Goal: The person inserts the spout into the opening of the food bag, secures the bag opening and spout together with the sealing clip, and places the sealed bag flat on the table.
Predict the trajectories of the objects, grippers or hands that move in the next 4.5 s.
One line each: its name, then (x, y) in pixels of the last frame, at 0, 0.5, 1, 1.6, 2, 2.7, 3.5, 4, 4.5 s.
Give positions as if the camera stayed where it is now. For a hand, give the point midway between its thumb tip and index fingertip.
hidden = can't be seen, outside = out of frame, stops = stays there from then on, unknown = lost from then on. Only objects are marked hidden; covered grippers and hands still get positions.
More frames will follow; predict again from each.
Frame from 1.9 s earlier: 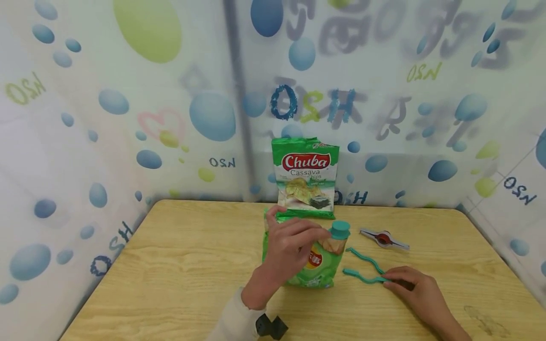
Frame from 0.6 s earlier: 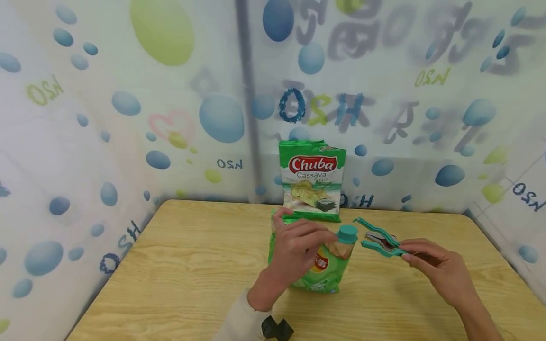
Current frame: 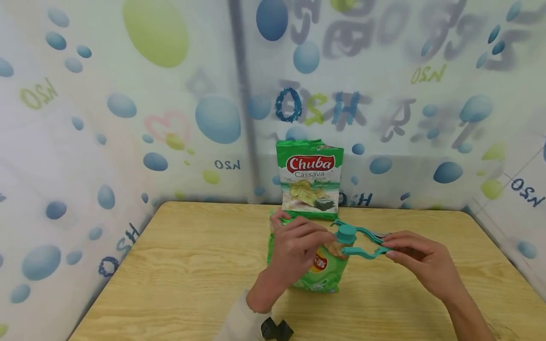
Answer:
teal sealing clip: (363, 242) (353, 242) (344, 242) (342, 242) (341, 242) (342, 244) (341, 240) (340, 242) (341, 246)
left hand: (326, 235) (327, 236) (329, 237) (329, 236) (329, 237) (326, 233) (313, 226) (315, 231) (326, 240)
right hand: (383, 250) (374, 249) (364, 245) (363, 242) (362, 242) (362, 244) (364, 247) (361, 250) (362, 253)

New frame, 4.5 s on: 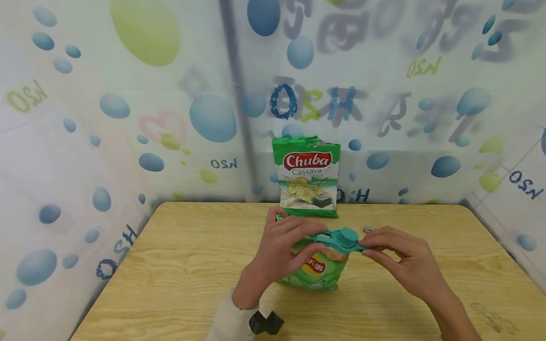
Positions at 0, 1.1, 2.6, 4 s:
right hand: (359, 251) (357, 250) (346, 234) (351, 251)

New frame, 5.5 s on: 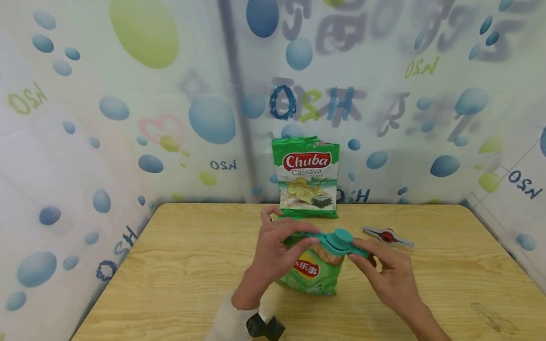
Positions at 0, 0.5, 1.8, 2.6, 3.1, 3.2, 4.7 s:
green Lay's chip bag: (305, 264) (306, 263) (304, 262) (301, 254) (283, 255) (277, 257) (232, 253)
teal sealing clip: (337, 245) (337, 244) (338, 242) (333, 220) (300, 208) (299, 208) (258, 215)
teal capped spout: (343, 237) (343, 236) (344, 235) (338, 212) (304, 202) (301, 202) (260, 212)
left hand: (314, 234) (315, 229) (276, 236) (269, 225) (251, 231) (247, 232) (208, 229)
right hand: (347, 249) (347, 248) (350, 248) (327, 255) (303, 249) (298, 249) (250, 251)

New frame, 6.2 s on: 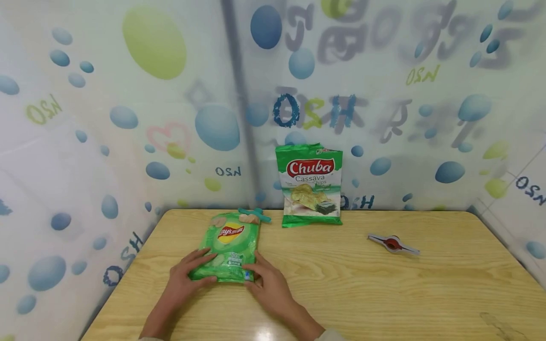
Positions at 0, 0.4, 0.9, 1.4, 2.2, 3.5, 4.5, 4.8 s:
pale lavender sealing clip: (393, 244) (393, 244) (393, 244) (393, 244) (393, 244) (389, 244) (354, 264) (350, 267)
red capped spout: (392, 243) (392, 243) (392, 243) (392, 243) (392, 243) (390, 243) (354, 261) (351, 263)
left hand: (211, 266) (203, 266) (199, 265) (225, 269) (307, 273) (331, 265) (326, 260) (326, 263)
right hand: (238, 275) (231, 278) (239, 280) (279, 278) (382, 265) (408, 247) (374, 257) (369, 259)

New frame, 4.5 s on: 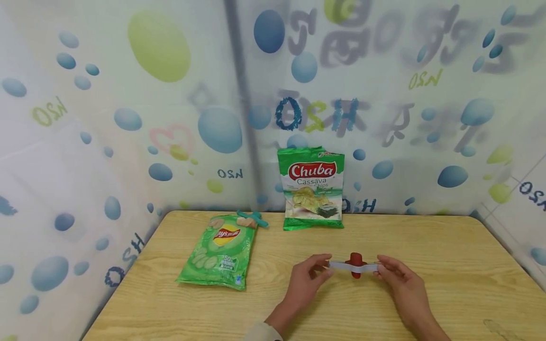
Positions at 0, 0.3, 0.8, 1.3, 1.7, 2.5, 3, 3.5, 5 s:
pale lavender sealing clip: (355, 268) (352, 271) (349, 273) (349, 277) (350, 279) (349, 279) (349, 277) (350, 277) (359, 270)
red capped spout: (356, 264) (352, 266) (351, 268) (351, 272) (353, 274) (352, 274) (352, 272) (352, 273) (354, 280)
left hand: (327, 263) (327, 266) (325, 266) (327, 271) (329, 276) (329, 276) (328, 272) (327, 268) (329, 264)
right hand: (375, 261) (371, 263) (364, 271) (363, 275) (363, 276) (363, 276) (363, 276) (363, 274) (373, 265)

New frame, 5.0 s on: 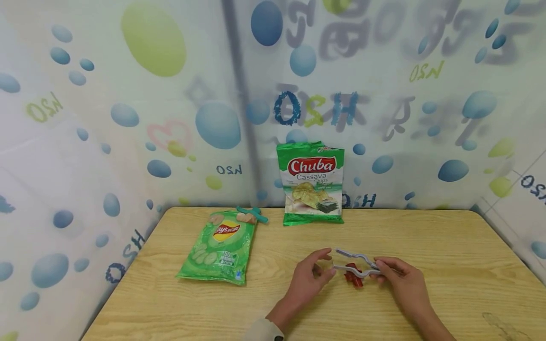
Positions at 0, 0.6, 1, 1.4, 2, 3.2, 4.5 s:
pale lavender sealing clip: (358, 265) (390, 259) stops
red capped spout: (353, 276) (353, 276) (353, 276) (353, 276) (353, 276) (351, 274) (364, 263)
Chuba cassava chip bag: (311, 184) (311, 184) (311, 184) (311, 184) (312, 182) (309, 183) (312, 199)
left hand: (329, 260) (315, 251) (292, 233) (285, 219) (292, 205) (295, 205) (295, 232)
right hand: (373, 261) (404, 255) (404, 257) (392, 255) (355, 267) (347, 269) (361, 257)

